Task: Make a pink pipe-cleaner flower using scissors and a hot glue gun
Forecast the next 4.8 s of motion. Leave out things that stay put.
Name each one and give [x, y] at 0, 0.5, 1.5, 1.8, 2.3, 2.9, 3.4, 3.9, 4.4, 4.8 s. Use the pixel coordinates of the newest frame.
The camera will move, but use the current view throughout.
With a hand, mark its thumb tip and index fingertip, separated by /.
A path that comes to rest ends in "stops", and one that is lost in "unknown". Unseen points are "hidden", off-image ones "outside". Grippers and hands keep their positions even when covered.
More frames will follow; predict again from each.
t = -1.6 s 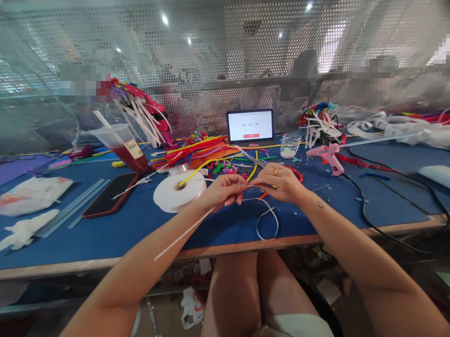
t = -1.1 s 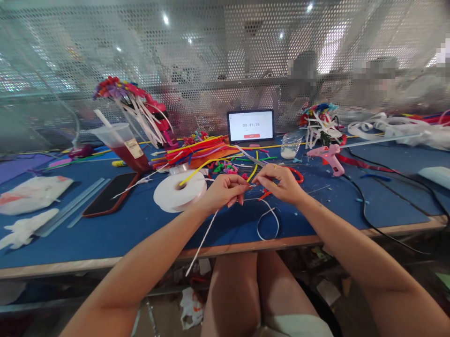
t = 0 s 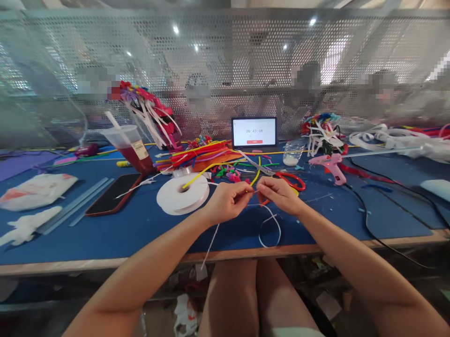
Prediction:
thin white wire stem: [217, 227] [217, 225] [261, 184] [262, 190] [260, 182] [261, 183] [264, 173] [259, 181] [258, 181] [258, 185]
left hand: [251, 196]/[253, 199] [255, 194]/[254, 197] [251, 194]/[260, 192] [253, 198]/[262, 203] [249, 192]/[255, 193] [248, 194]/[255, 186] [241, 186]/[247, 189] [255, 186]/[259, 185] [252, 187]/[254, 195] [257, 188]/[256, 199]
right hand: [258, 187]/[260, 197] [266, 185]/[257, 190] [275, 169]/[279, 179] [273, 173]/[278, 181] [282, 163]/[286, 173] [286, 160]/[290, 171] [293, 155]/[295, 167] [281, 165]/[283, 175] [278, 169]/[280, 179] [275, 173]/[277, 183]

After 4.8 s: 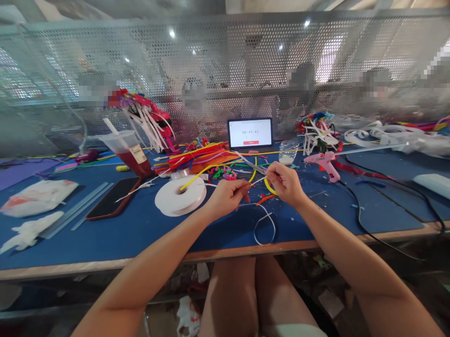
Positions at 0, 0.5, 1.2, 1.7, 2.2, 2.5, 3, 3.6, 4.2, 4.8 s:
scissors with red and yellow handles: [262, 171] [262, 171] [262, 171] [262, 171] [262, 171] [262, 171] [265, 172] [272, 157] [257, 169] [254, 169]
thin white wire stem: [252, 184] [253, 182] [254, 167] [254, 164] [237, 200] [236, 215] [236, 198] [230, 190] stops
left hand: [251, 187]/[251, 198] [247, 188]/[251, 191] [221, 166]/[225, 179] [219, 175]/[216, 179] [222, 172]/[228, 184] [250, 207]/[250, 210] [247, 187]/[245, 193] [237, 176]/[241, 182] [234, 176]/[237, 179] [234, 176]/[238, 179]
right hand: [268, 172]/[270, 181] [273, 167]/[276, 176] [298, 149]/[297, 160] [301, 147]/[299, 159] [274, 164]/[278, 174] [264, 172]/[270, 180] [273, 178]/[275, 175] [278, 168]/[284, 169] [256, 184]/[262, 167] [255, 182]/[266, 164]

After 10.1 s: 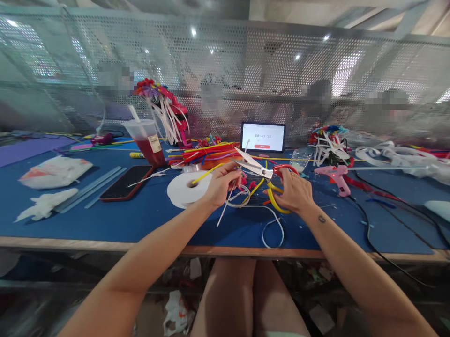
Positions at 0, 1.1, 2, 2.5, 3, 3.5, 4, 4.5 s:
scissors with red and yellow handles: [267, 173] [260, 180] stops
thin white wire stem: [233, 184] [240, 177] stops
left hand: [243, 172]/[248, 166] [243, 168]/[240, 171] [245, 170]/[242, 172] [245, 170]/[242, 172] [244, 169]/[242, 172] [243, 169]/[242, 171] stops
right hand: [268, 188]/[277, 173] [259, 194]/[268, 184] stops

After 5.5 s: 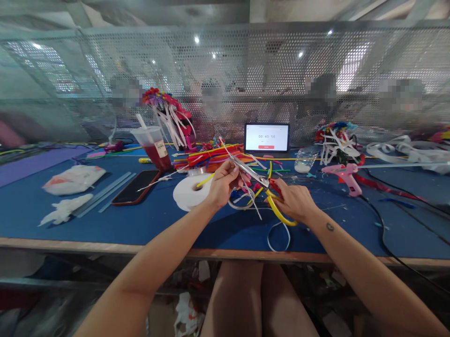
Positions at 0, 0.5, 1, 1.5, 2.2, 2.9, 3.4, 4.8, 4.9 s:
right hand: [267, 197]/[274, 187] [269, 195]/[275, 185] [271, 194]/[277, 187] [274, 193]/[277, 184] [273, 196]/[279, 179] [275, 191]/[285, 178] [273, 190]/[284, 180] [274, 190]/[283, 175] [274, 190]/[284, 175]

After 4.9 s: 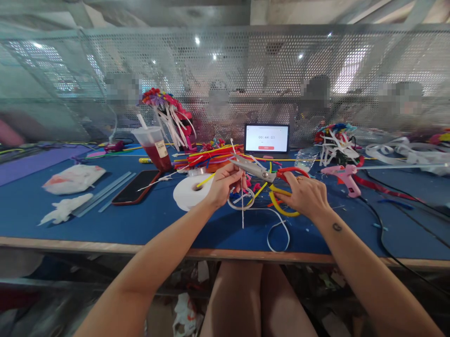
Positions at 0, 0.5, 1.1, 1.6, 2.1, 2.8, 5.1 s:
scissors with red and yellow handles: [270, 177] [278, 168] [284, 166] [279, 176] [274, 181] [270, 182] [280, 190]
thin white wire stem: [241, 183] [240, 183] [245, 184] [243, 183] [217, 160] [184, 191] [176, 209]
left hand: [245, 173]/[243, 175] [246, 171]/[243, 175] [251, 178]/[250, 180] [247, 172]/[247, 175] [221, 149]/[221, 152] [197, 190]/[199, 191] unknown
right hand: [274, 190]/[284, 175] [278, 184]/[285, 176] [284, 178]/[293, 184] [284, 187]/[296, 189] [282, 193]/[294, 191] [276, 189]/[280, 191] unknown

